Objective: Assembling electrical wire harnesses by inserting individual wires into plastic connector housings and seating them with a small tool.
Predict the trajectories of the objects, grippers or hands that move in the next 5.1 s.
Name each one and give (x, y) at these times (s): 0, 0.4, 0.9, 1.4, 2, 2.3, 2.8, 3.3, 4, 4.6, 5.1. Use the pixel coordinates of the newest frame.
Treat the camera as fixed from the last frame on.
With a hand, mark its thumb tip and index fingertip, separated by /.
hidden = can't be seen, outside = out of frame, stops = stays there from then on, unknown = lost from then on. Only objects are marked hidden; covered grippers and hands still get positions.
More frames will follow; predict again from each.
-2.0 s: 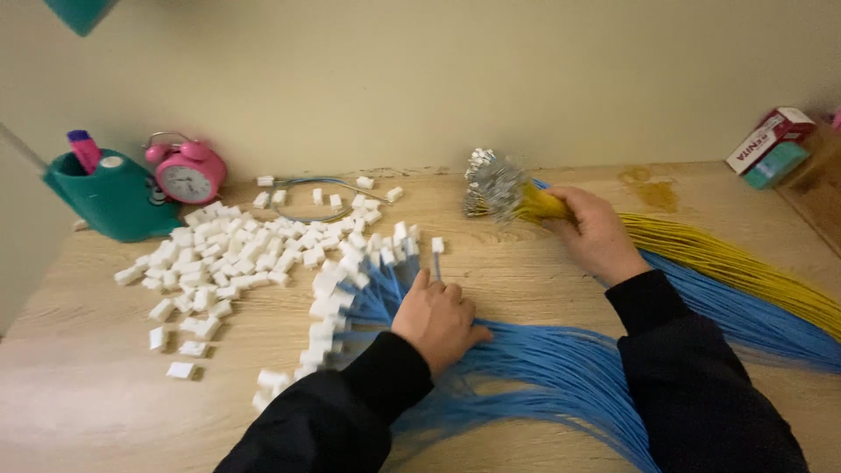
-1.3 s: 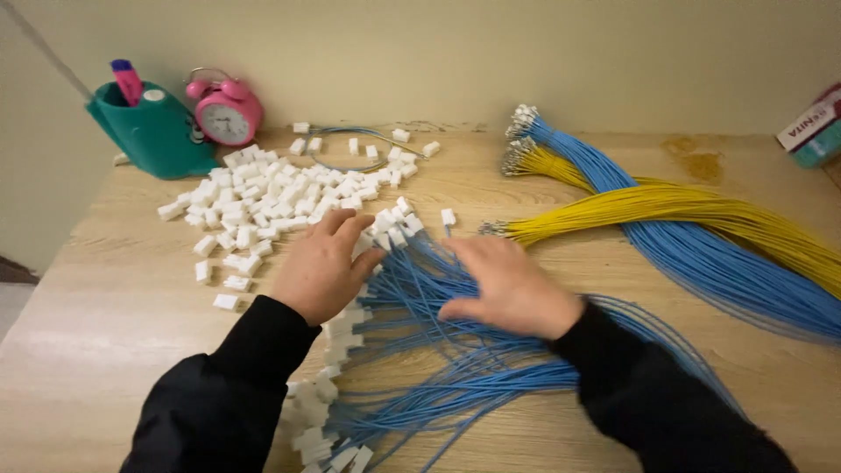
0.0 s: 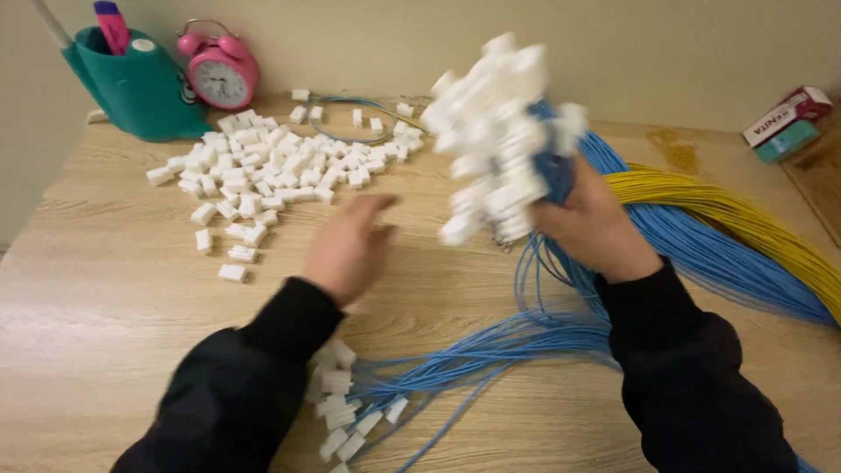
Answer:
large blue wire bundle with white connectors: (565, 230) (582, 246) (588, 245) (574, 246) (576, 240) (586, 230) (579, 234) (599, 234) (593, 241) (582, 240) (596, 245)
few blue wires with white connectors: hidden (533, 278) (531, 277) (531, 274) (522, 310) (509, 293) (528, 280) (524, 279) (526, 272) (535, 270) (528, 269)
left hand: (391, 228)/(396, 195) (513, 222)/(509, 224) (544, 253)/(550, 246) (561, 215)/(566, 213) (560, 260)/(572, 249) (496, 176)/(496, 159) (549, 159)/(516, 150) (531, 166)/(523, 161) (529, 160)/(519, 155) (552, 182)/(524, 164) (529, 193)/(516, 199)
right hand: (526, 207)/(524, 143) (554, 191)/(553, 167) (561, 190)/(559, 180) (564, 221)/(561, 134) (533, 174)/(553, 116) (557, 161)/(578, 121) (554, 169)/(569, 123) (579, 155)/(600, 128) (553, 178)/(576, 121) (551, 176)/(572, 120) (579, 150)/(601, 117)

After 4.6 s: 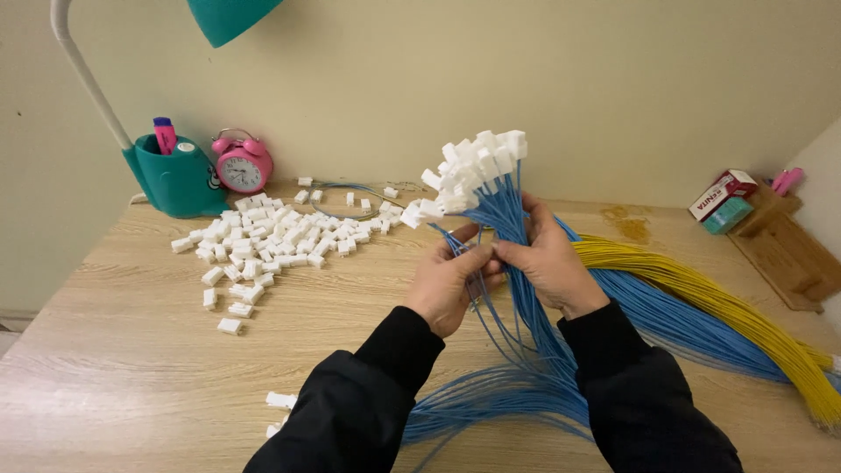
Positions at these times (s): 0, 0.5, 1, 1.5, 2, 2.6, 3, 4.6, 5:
large blue wire bundle with white connectors: (526, 296) (538, 300) (551, 305) (548, 300) (536, 324) (516, 370) (503, 379) (520, 387) (512, 367)
smaller blue wire bundle with white connectors: (480, 398) (480, 398) (480, 398) (480, 398) (480, 398) (480, 398) (375, 439) (413, 471) (409, 453)
few blue wires with white connectors: (486, 322) (485, 324) (474, 328) (510, 309) (450, 355) (390, 414) hidden hidden hidden
left hand: (492, 247)/(476, 234) (482, 257)/(474, 262) (434, 243)/(429, 237) (490, 240)/(496, 235) (403, 319)/(406, 297) (318, 455)/(332, 419) outside/(300, 425) unknown
right hand: (494, 242)/(510, 200) (514, 222)/(533, 197) (504, 246)/(523, 189) (513, 247)/(523, 206) (484, 262)/(501, 212) (401, 382)/(389, 314) (396, 411)/(387, 358) (358, 352)/(357, 339) (376, 356)/(377, 333)

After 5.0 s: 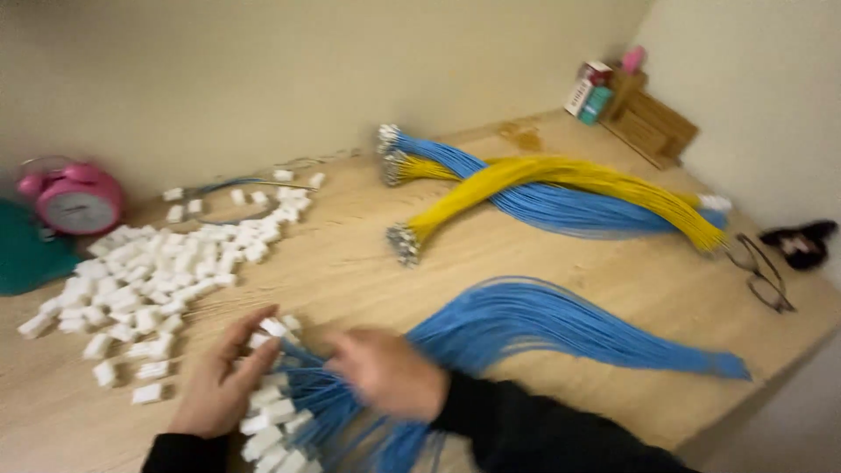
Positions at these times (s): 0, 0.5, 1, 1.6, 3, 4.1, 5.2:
yellow wire bundle with metal terminals: (552, 171) (570, 180) (570, 185) (526, 235) (477, 256) (489, 264) (507, 258)
large blue wire bundle with white connectors: (473, 322) (448, 333) (430, 359) stops
smaller blue wire bundle with white connectors: (401, 440) (442, 385) (442, 385) hidden hidden hidden hidden
left hand: (275, 345)/(275, 312) (268, 344)/(281, 322) (250, 331)/(252, 293) (352, 293)/(317, 242) (333, 240)/(318, 238) (310, 267)/(306, 262) (161, 274)/(193, 266)
right hand: (337, 360)/(330, 335) (457, 216)/(434, 204) (457, 215)/(444, 204) (385, 265)/(365, 245) (349, 242)/(352, 216) (362, 233)/(361, 206) (376, 261)/(364, 235)

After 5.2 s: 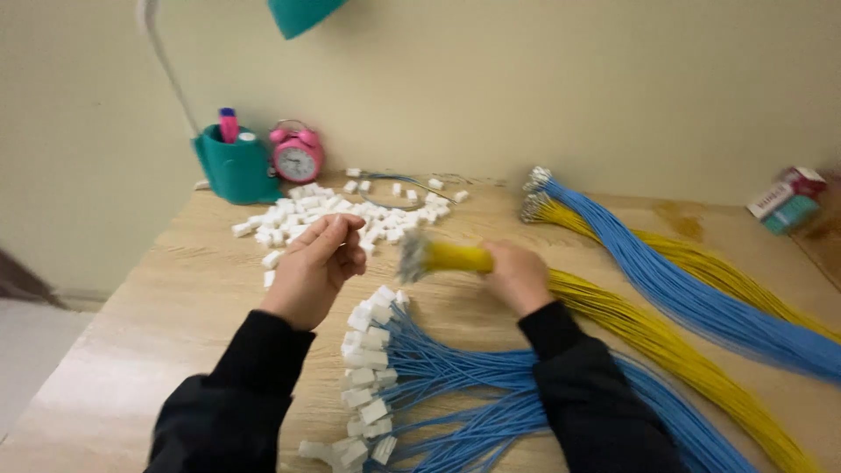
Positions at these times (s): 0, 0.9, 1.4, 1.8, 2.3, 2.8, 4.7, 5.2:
yellow wire bundle with metal terminals: (618, 315) (700, 342) (700, 342) (589, 287) (586, 295) (598, 305) hidden (621, 257)
left hand: (340, 219)/(360, 222) (493, 270)/(495, 286) (518, 238)/(521, 234) (458, 312)/(460, 262) (428, 306)/(428, 278) (428, 288)/(425, 269) outside/(545, 219) outside
right hand: (486, 274)/(482, 249) (495, 287)/(492, 279) (574, 228)/(572, 224) (683, 208)/(683, 211) (711, 217)/(707, 211) (696, 397)/(715, 363) unknown

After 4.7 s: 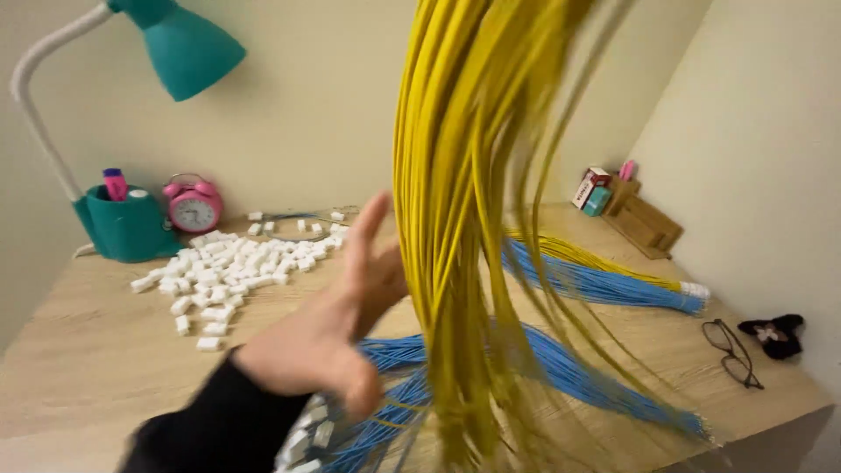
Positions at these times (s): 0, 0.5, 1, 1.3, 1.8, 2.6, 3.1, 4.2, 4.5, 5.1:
yellow wire bundle with metal terminals: hidden (454, 223) (504, 290) (497, 331) (494, 337) (502, 322) (481, 325) stops
yellow wire pair with metal terminals: hidden hidden hidden hidden hidden (379, 341) (405, 280) (428, 298) stops
left hand: (356, 394)/(390, 193) outside/(488, 382) (365, 409)/(395, 384) (387, 395)/(394, 363) (375, 374)/(363, 384) (373, 362)/(374, 329) (349, 345)/(363, 327) (321, 306)/(326, 306) (318, 308)/(331, 307) (315, 327)/(332, 323)

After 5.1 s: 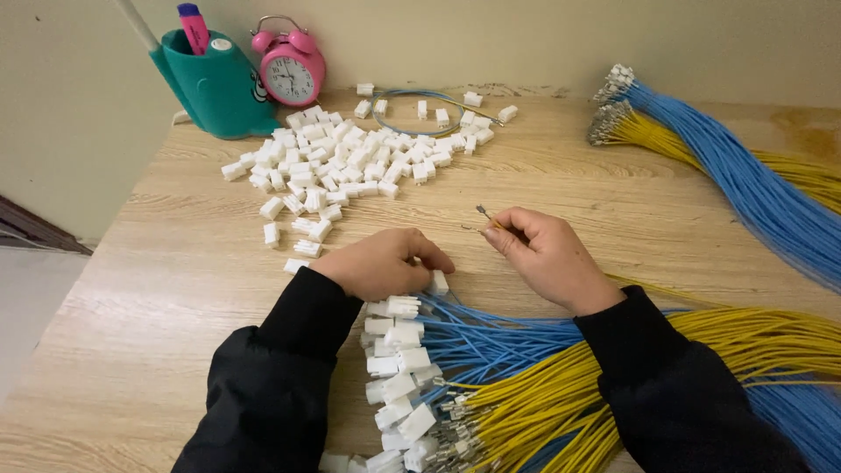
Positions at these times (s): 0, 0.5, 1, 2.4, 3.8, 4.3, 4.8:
yellow wire pair with metal terminals: (618, 279) (630, 284) (623, 275) (621, 276) (610, 274) (600, 274) (621, 276)
single blue wire with white connector: (467, 307) (463, 288) (492, 270) (498, 273) (500, 277) (496, 285) (512, 216)
left hand: (426, 276)/(449, 269) (419, 256)/(450, 223) (447, 215)/(455, 200) (453, 223)/(459, 209) (470, 241)/(471, 223) (466, 235)/(466, 213) (433, 254)/(431, 243)
right hand: (490, 232)/(487, 239) (497, 217)/(495, 227) (500, 218)/(497, 231) (495, 231)/(495, 241) (488, 235)/(490, 246) (476, 236)/(467, 220) (499, 237)/(501, 235)

